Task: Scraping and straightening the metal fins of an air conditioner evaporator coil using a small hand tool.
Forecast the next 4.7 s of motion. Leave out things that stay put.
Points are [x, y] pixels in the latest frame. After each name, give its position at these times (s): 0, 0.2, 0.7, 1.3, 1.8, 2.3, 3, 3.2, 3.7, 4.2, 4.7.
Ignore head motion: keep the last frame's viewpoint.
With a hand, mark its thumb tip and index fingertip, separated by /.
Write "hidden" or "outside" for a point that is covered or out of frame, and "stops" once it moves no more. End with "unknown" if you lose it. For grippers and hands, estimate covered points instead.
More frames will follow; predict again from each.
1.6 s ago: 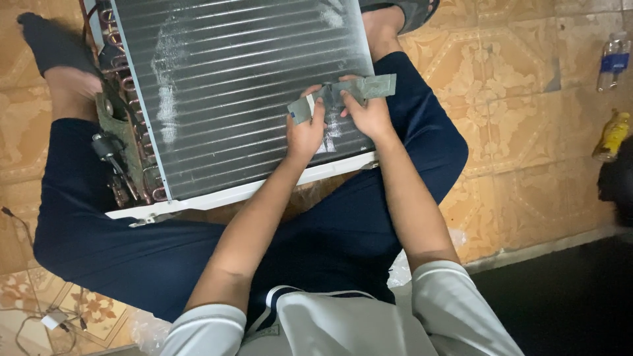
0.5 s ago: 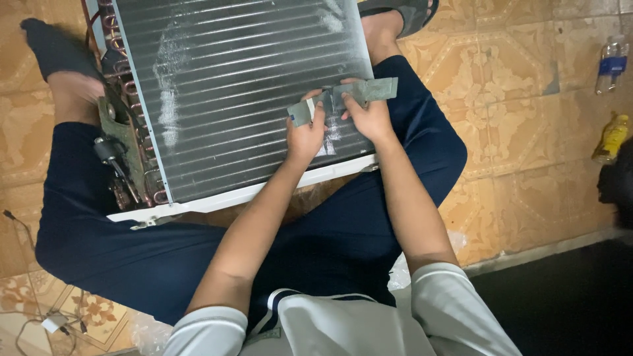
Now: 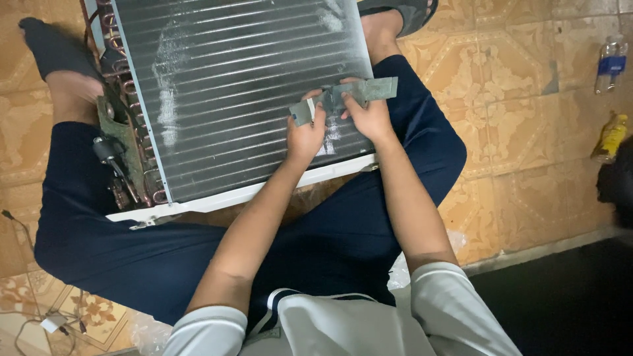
long gray metal strip: [365, 90] [365, 90] [367, 90] [364, 90] [363, 90] [362, 93] [378, 88] [371, 89] [367, 90] [363, 91] [362, 92]
right hand: [346, 96]/[342, 81] [347, 95]/[342, 81] [348, 95]/[343, 81] [346, 96]/[342, 82] [346, 97]/[341, 83] [346, 100]/[339, 86] [359, 91]/[355, 75] [352, 93]/[349, 79] [346, 93]/[341, 78] stops

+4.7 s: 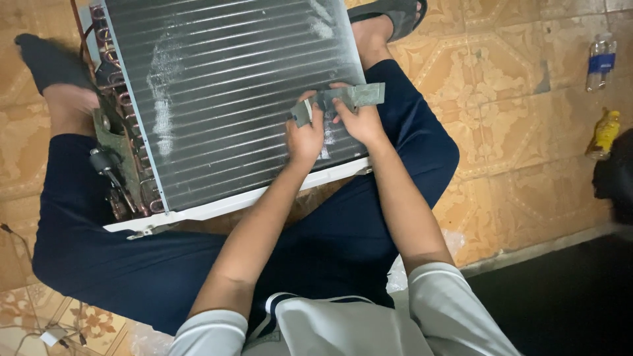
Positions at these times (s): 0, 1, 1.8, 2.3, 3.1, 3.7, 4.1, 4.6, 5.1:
long gray metal strip: [355, 96] [358, 96] [356, 97] [356, 96] [357, 93] [356, 93] [356, 94] [355, 93] [374, 89]
right hand: [336, 100]/[330, 85] [339, 101]/[333, 85] [338, 101]/[333, 86] [336, 100]/[330, 87] [339, 96]/[335, 81] [338, 95]/[334, 80] [336, 97]/[332, 82] [337, 101]/[332, 108] [354, 87]/[353, 101]

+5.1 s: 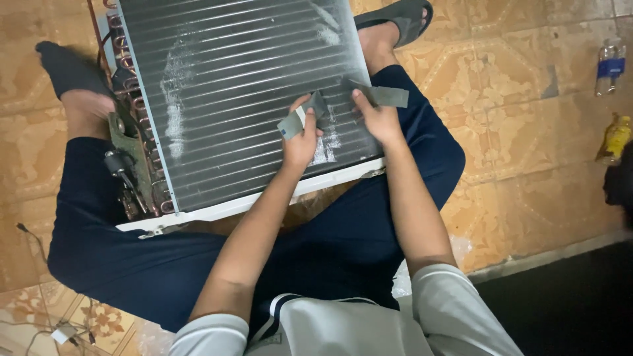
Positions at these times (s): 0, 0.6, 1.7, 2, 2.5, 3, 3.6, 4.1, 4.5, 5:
long gray metal strip: [376, 94] [367, 94] [362, 96] [362, 97] [361, 98] stops
left hand: [308, 111]/[309, 97] [318, 115]/[321, 101] [323, 113]/[324, 118] stops
right hand: [357, 92]/[355, 105] [351, 104]/[349, 94] [343, 102]/[342, 111] [342, 101]/[341, 108] [343, 102]/[343, 108] [342, 105]/[341, 124] stops

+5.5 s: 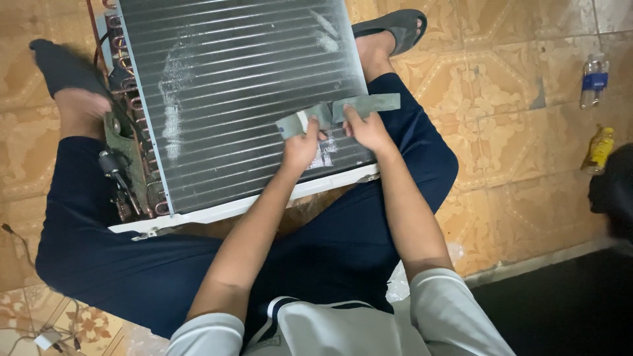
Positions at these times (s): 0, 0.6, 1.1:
left hand: [314, 120]/[325, 137] [323, 124]/[320, 120] [322, 122]/[321, 121]

